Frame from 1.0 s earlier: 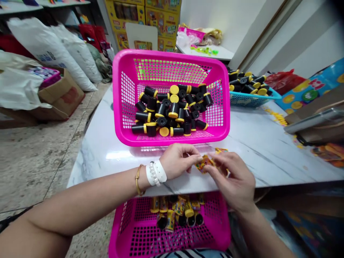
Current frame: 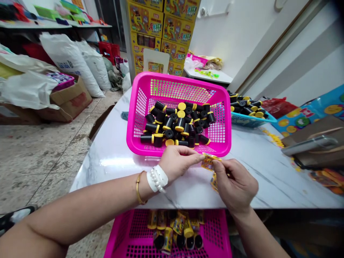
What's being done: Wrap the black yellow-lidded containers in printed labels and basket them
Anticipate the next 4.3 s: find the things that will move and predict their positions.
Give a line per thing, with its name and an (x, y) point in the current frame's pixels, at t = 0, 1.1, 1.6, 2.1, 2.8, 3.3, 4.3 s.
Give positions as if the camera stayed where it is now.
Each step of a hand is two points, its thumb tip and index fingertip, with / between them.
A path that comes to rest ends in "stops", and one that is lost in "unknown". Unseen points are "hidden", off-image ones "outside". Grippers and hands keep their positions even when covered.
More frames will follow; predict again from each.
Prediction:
yellow printed label sleeve: (210, 161) (201, 155) (197, 144) (197, 146) (198, 146) (205, 153) (202, 162)
black yellow-lidded container: hidden hidden (213, 150) (211, 152) (210, 153) (216, 161) (205, 164)
left hand: (208, 156)/(202, 160) (201, 151)/(199, 160) (194, 139)/(193, 146) (194, 139)/(194, 147) (193, 141)/(195, 145) (211, 160)/(204, 145) (213, 169)/(209, 158)
right hand: (213, 164)/(211, 166) (182, 132)/(178, 123) (220, 153)/(214, 143) (215, 154)/(212, 146) (214, 157)/(213, 148) (223, 167)/(222, 153) (209, 174)/(214, 162)

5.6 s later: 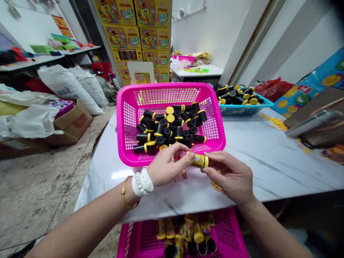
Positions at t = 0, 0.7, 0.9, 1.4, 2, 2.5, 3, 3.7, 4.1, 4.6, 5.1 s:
yellow printed label sleeve: (198, 161) (199, 166) (202, 168) (199, 159) (205, 174) (206, 176) (210, 177) (210, 180) (208, 178) (210, 178) (205, 179)
black yellow-lidded container: (199, 161) (200, 166) (203, 168) (200, 159) (206, 174) (207, 177) (210, 178) (211, 180) (208, 179) stops
left hand: (200, 156)/(195, 154) (201, 170)/(207, 160) (201, 172)/(210, 164) (200, 165)/(196, 156) (209, 167)/(200, 176) (207, 162)/(199, 176) (206, 162)/(200, 181) (205, 163)/(202, 179) (208, 167)/(199, 177) (214, 183)/(202, 179) (209, 170)/(201, 179)
right hand: (202, 169)/(205, 157) (204, 174)/(205, 163) (207, 167)/(202, 166) (202, 166)/(202, 159) (207, 182)/(205, 166) (206, 183)/(204, 176) (208, 183)/(205, 175) (213, 184)/(212, 181) (204, 190)/(211, 176) (208, 185)/(210, 183) (210, 195)/(212, 170)

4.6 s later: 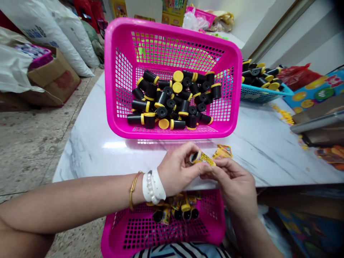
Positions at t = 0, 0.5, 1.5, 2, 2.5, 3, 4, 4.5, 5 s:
yellow printed label sleeve: (204, 161) (200, 160) (200, 191) (168, 217) stops
black yellow-lidded container: (203, 160) (201, 161) (201, 192) (168, 217) stops
yellow printed label sleeve: hidden hidden (225, 165) (219, 164) (209, 155) (207, 151) (206, 142) (190, 121) (192, 123)
black yellow-lidded container: (206, 119) (206, 119) (206, 119) (206, 119) (206, 119) (206, 119) (206, 119) (207, 119) (210, 131)
yellow printed label sleeve: hidden hidden hidden hidden (210, 163) (198, 159) (192, 162) stops
left hand: (219, 167)/(203, 162) (216, 153)/(200, 161) (218, 192)/(207, 184) (205, 164)/(198, 169) (208, 150)/(200, 161) (202, 148)/(198, 152) (207, 143)/(200, 149) (188, 119)/(189, 121) (189, 119)/(189, 124)
right hand: (208, 168)/(209, 166) (207, 177)/(216, 154) (203, 201)/(207, 188) (221, 164)/(216, 162) (208, 154)/(205, 147) (206, 157)/(206, 163) (206, 144)/(201, 151) (206, 122)/(206, 119) (208, 136)/(203, 120)

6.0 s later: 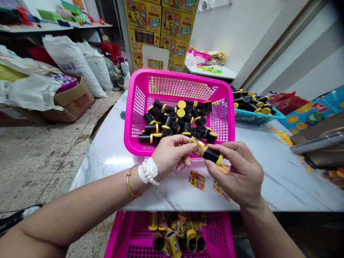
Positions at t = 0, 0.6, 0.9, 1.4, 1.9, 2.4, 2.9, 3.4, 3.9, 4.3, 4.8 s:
yellow printed label sleeve: (198, 147) (193, 149) (196, 158) (206, 165) (200, 160) (198, 161) (198, 160) (199, 166) (210, 177) (212, 171) (212, 181)
black yellow-lidded container: (212, 156) (208, 154) (199, 159) (209, 166) (204, 161) (203, 161) (202, 160) (203, 166) (212, 178) (213, 173) (213, 182)
left hand: (199, 145)/(197, 147) (208, 159)/(203, 153) (212, 169)/(207, 157) (210, 170)/(212, 165) (209, 172)/(207, 161) (211, 160)/(203, 157) (206, 166)/(206, 155) (212, 175)/(212, 162) (220, 167)/(207, 172) (217, 169)/(214, 170) (221, 184)/(216, 176)
right hand: (210, 158)/(210, 146) (208, 166)/(216, 145) (208, 169)/(207, 155) (210, 173)/(211, 161) (207, 171)/(211, 154) (208, 170)/(213, 157) (211, 169)/(214, 161) (211, 172)/(213, 157) (220, 182)/(219, 172) (216, 181)/(219, 169) (219, 190)/(221, 181)

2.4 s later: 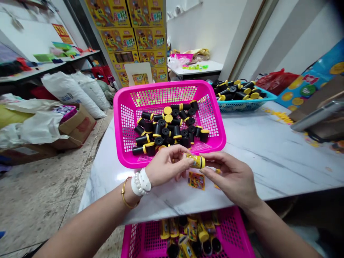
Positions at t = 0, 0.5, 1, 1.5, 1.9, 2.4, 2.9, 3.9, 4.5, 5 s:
yellow printed label sleeve: (195, 161) (194, 160) (197, 166) (207, 175) (209, 169) (211, 178) (207, 174) (211, 185) (214, 216) (196, 248)
black yellow-lidded container: (196, 161) (196, 161) (198, 166) (208, 176) (210, 171) (212, 180) (208, 175) (212, 186) (214, 217) (197, 251)
left hand: (199, 160)/(195, 157) (197, 166)/(196, 155) (203, 174)/(203, 161) (204, 166)/(199, 172) (204, 168)/(205, 168) (210, 182)/(209, 174) (210, 178)/(203, 169) (211, 181)/(208, 186) (223, 203)/(211, 209) (193, 170)/(193, 171)
right hand: (201, 170)/(203, 156) (204, 167)/(203, 160) (203, 172)/(204, 156) (210, 180)/(209, 170) (210, 179)/(210, 167) (215, 188)/(215, 178) (214, 184)/(216, 170) (213, 190)/(215, 186) (214, 221)/(210, 221) (203, 182)/(200, 176)

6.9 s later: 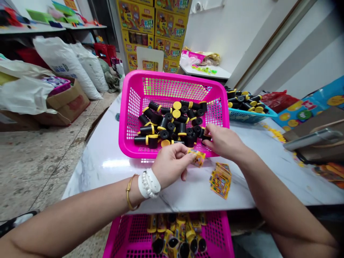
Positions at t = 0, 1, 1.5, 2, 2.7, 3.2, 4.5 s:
yellow printed label sleeve: (197, 158) (192, 149) (193, 150) (195, 151) (199, 160) stops
black yellow-lidded container: (205, 134) (210, 152) (210, 154) (210, 155) (207, 163) (205, 161) (200, 161)
left hand: (198, 155)/(194, 161) (190, 145)/(191, 149) (193, 146)/(193, 151) (192, 146)/(193, 150) (207, 166)/(201, 157) (208, 168)/(203, 156) (206, 163)/(200, 155)
right hand: (205, 140)/(204, 136) (212, 156)/(211, 144) (208, 157)/(214, 149) (205, 159)/(213, 151) (207, 171)/(213, 152) (207, 173)/(214, 158) (203, 168)/(207, 155)

